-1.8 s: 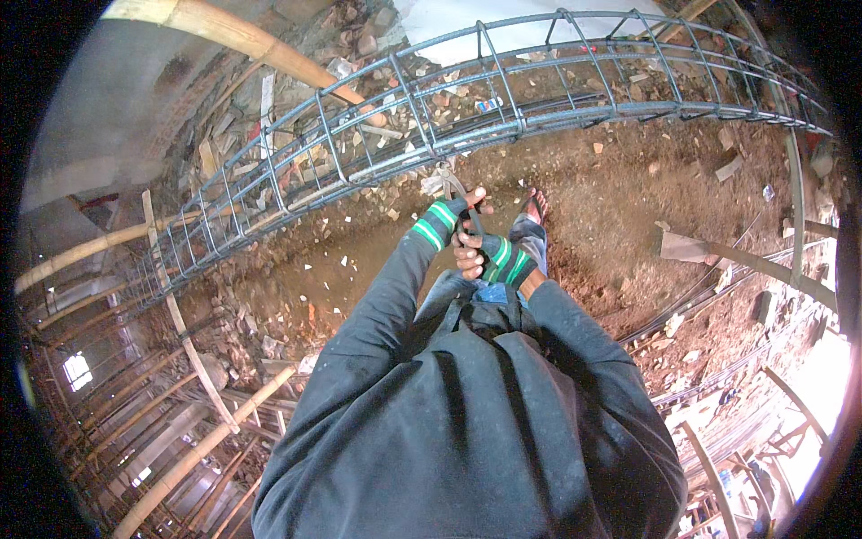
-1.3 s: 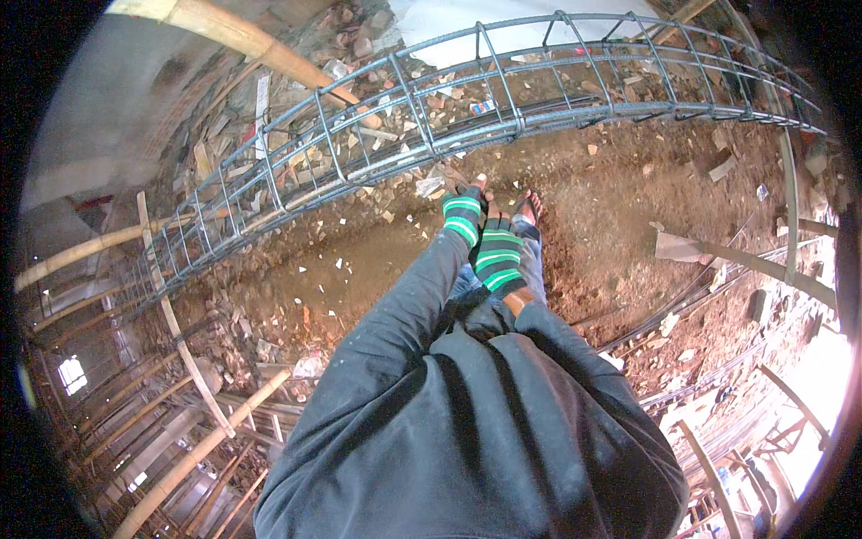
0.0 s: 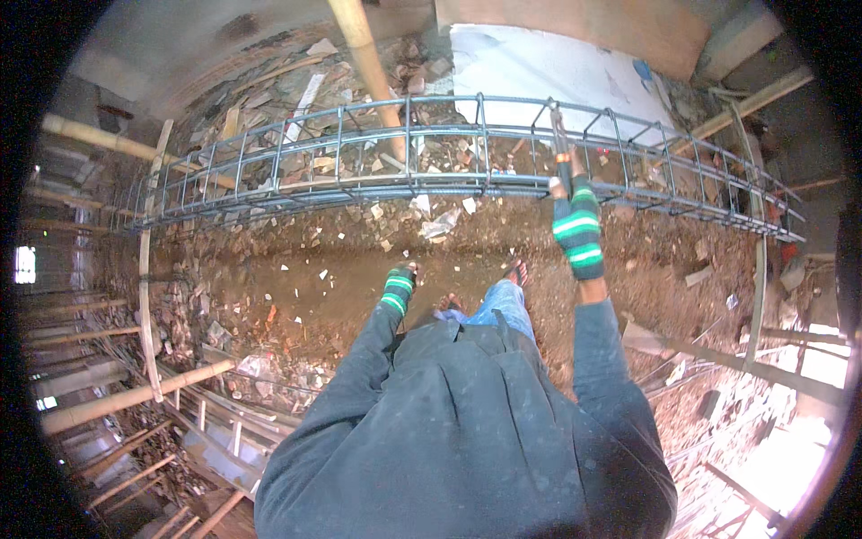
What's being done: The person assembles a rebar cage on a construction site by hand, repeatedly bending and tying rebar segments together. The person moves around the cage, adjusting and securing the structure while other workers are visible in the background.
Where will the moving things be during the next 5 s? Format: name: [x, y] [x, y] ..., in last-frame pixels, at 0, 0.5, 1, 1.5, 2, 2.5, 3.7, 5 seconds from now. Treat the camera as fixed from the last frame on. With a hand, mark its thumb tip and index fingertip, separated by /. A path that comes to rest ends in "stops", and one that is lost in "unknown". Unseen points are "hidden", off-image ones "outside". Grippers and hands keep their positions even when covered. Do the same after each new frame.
steel tying pincers with black and orange handles: [563, 152] [539, 122] [530, 135] stops
left hand: [414, 261]/[418, 266] [400, 260]/[398, 259] [466, 228]/[468, 225] [566, 221]/[571, 218] [633, 231]/[627, 231] [610, 207]/[601, 201] [629, 211]/[619, 208] [631, 208]/[626, 212]
right hand: [557, 182]/[575, 153] [534, 149]/[549, 121] [525, 217]/[536, 203] [575, 251]/[573, 246] [673, 244]/[668, 242] [647, 217]/[646, 207] [650, 208]/[650, 211] [631, 225]/[628, 225]

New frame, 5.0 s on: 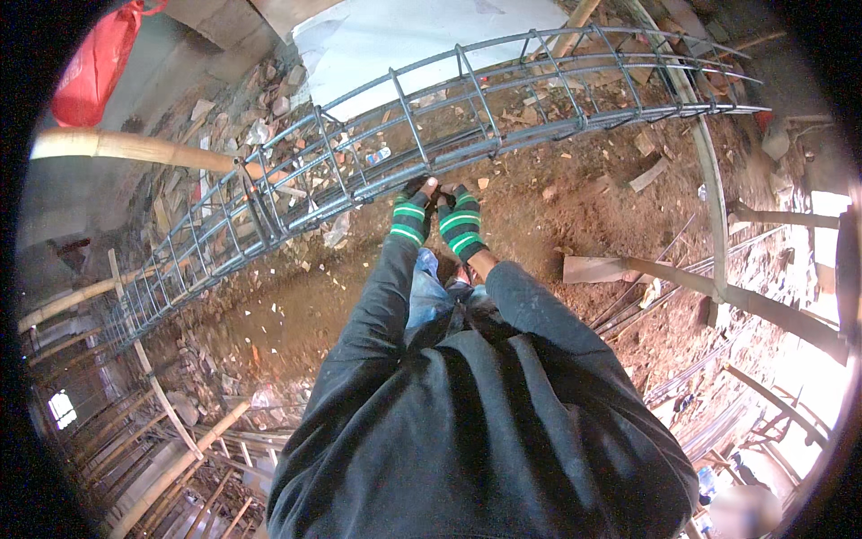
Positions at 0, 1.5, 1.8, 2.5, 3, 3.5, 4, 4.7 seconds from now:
steel tying pincers with black and orange handles: [253, 197] [251, 197] [457, 235] [456, 211] [459, 215] [475, 218] [449, 200] [465, 212]
left hand: [429, 179]/[432, 183] [439, 209]/[448, 217] [428, 208]/[438, 220] [415, 201]/[432, 212] [457, 200]/[459, 205] [467, 180]/[471, 198] [461, 188]/[456, 201] [455, 202]/[458, 203]
right hand: [442, 196]/[442, 195] [266, 226]/[264, 204] [449, 255]/[455, 240] [463, 227]/[462, 218] [454, 228]/[454, 229] [485, 252]/[493, 227] [457, 250]/[462, 231] [473, 235]/[480, 235]

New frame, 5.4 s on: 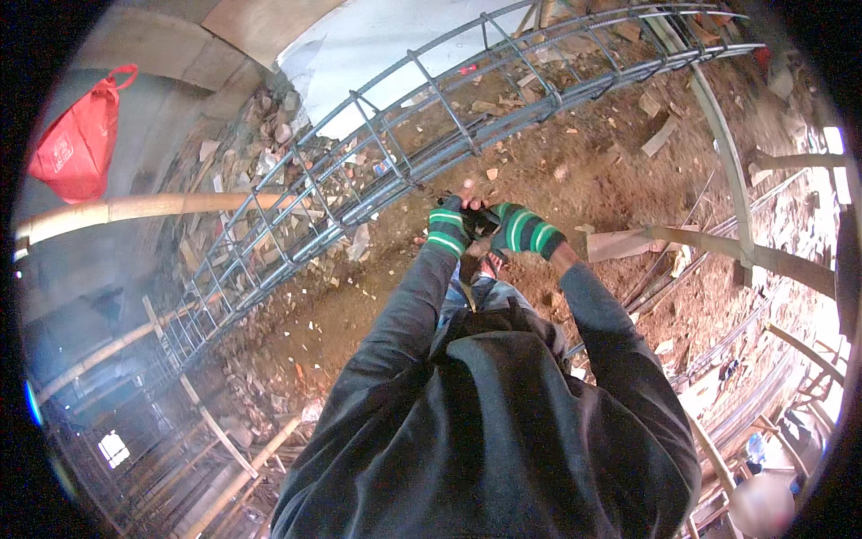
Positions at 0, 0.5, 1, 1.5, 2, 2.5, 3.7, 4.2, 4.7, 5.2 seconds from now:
steel tying pincers with black and orange handles: [469, 213] [451, 204] [462, 219] [447, 205] [455, 228] [453, 222] [451, 216] [446, 226] [464, 248] [466, 268]
left hand: [464, 182]/[461, 201] [468, 183]/[468, 196] [454, 191]/[467, 199] [454, 179]/[460, 201] [442, 187]/[453, 202] [448, 198]/[447, 207] [443, 188]/[445, 196] [423, 198]/[440, 200] [451, 229]/[448, 228] [461, 252]/[458, 253]
right hand: [482, 248]/[486, 226] [474, 237]/[470, 215] [465, 253]/[468, 258] [461, 245]/[463, 223] [455, 263]/[455, 266] [452, 254]/[448, 254] [458, 250]/[450, 223] [453, 250]/[452, 257] [481, 269]/[477, 258] [477, 302]/[486, 286]

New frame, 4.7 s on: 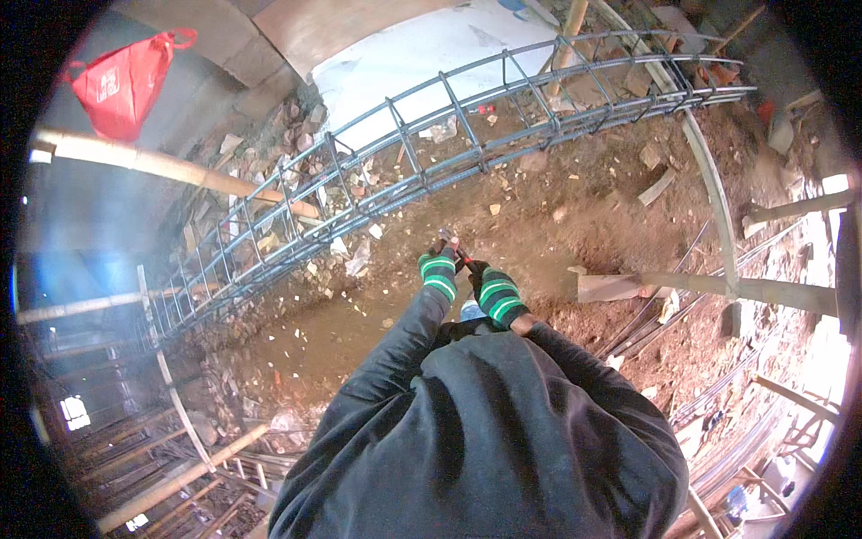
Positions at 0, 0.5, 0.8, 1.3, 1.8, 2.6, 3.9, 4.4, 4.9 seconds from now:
steel tying pincers with black and orange handles: [462, 257] [462, 275] [470, 296] [480, 304] [515, 305] [585, 118] [630, 91] [638, 83] [634, 80]
left hand: [452, 238]/[449, 239] [458, 261]/[455, 263] [470, 282]/[469, 282] [464, 300]/[466, 294] [469, 302]/[478, 288] [470, 234]/[473, 234] [468, 220]/[477, 224] [463, 232]/[474, 231] [473, 225]/[483, 224]
right hand: [475, 277]/[472, 267] [468, 305]/[478, 292] [485, 314]/[487, 306] [496, 327]/[505, 316] [511, 324]/[509, 319] [578, 147]/[582, 126] [650, 116]/[637, 94] [654, 95]/[641, 82] [648, 97]/[639, 81]

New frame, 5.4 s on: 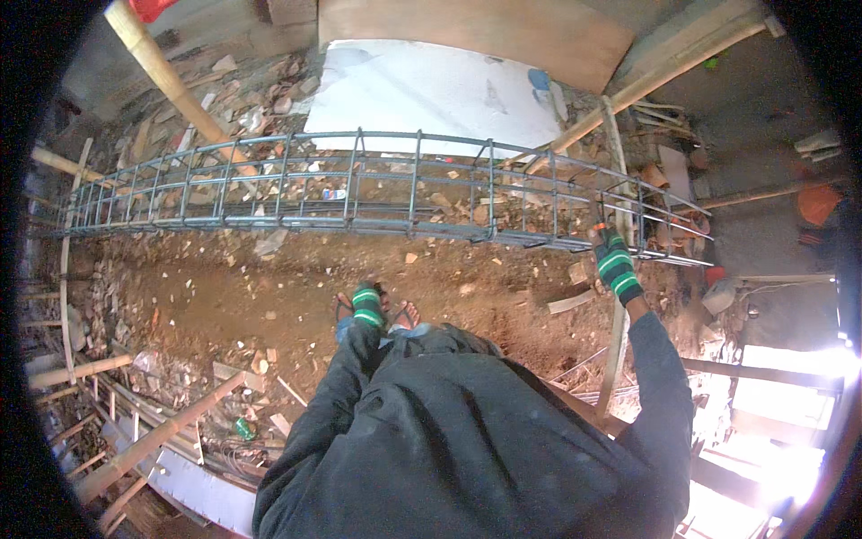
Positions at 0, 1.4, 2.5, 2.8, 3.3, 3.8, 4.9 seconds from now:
steel tying pincers with black and orange handles: [602, 226] [577, 195] stops
left hand: [374, 274]/[383, 279] [422, 274]/[419, 283] [487, 320]/[488, 324] [541, 302]/[541, 306] [556, 257]/[559, 264] [562, 243]/[567, 247] [585, 247]/[582, 244]
right hand: [590, 244]/[592, 232] [490, 272]/[493, 270] [497, 318]/[493, 318] [553, 302]/[552, 299] [631, 272]/[632, 271] [609, 266]/[612, 253] [621, 263]/[620, 260]

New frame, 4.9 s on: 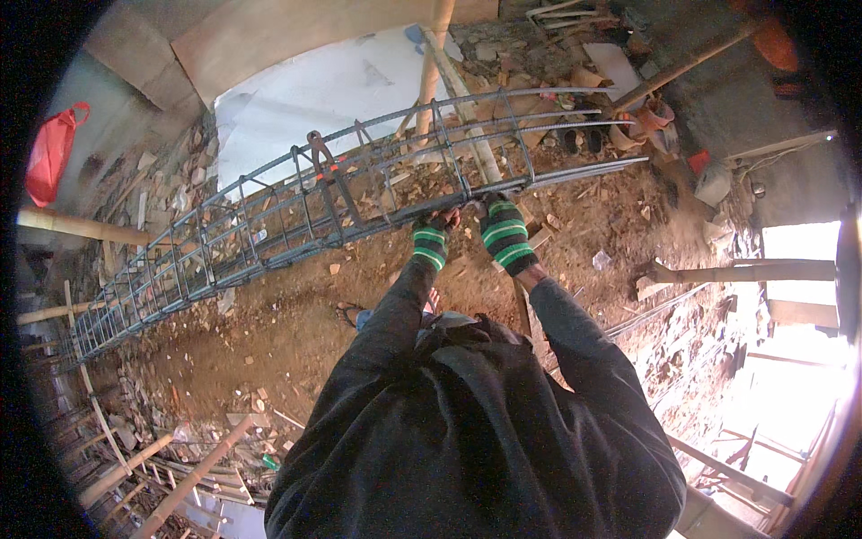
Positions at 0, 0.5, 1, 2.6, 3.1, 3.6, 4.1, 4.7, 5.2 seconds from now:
steel tying pincers with black and orange handles: [330, 178] [330, 178] [330, 178] [327, 173] [469, 250] [487, 255] [488, 245] [480, 249] [476, 254]
left hand: [443, 206]/[441, 203] [445, 204]/[443, 204] [452, 208]/[454, 210] [473, 215]/[465, 220] [453, 229]/[457, 234] [448, 232]/[447, 239] [448, 232]/[447, 238] [483, 217]/[476, 232] [469, 211]/[472, 232]
right hand: [482, 211]/[483, 207] [508, 206]/[504, 194] [473, 217]/[477, 218] [326, 213]/[326, 196] [457, 271]/[456, 249] [484, 270]/[489, 268] [487, 265]/[489, 254] [487, 285]/[481, 259] [473, 269]/[473, 260]

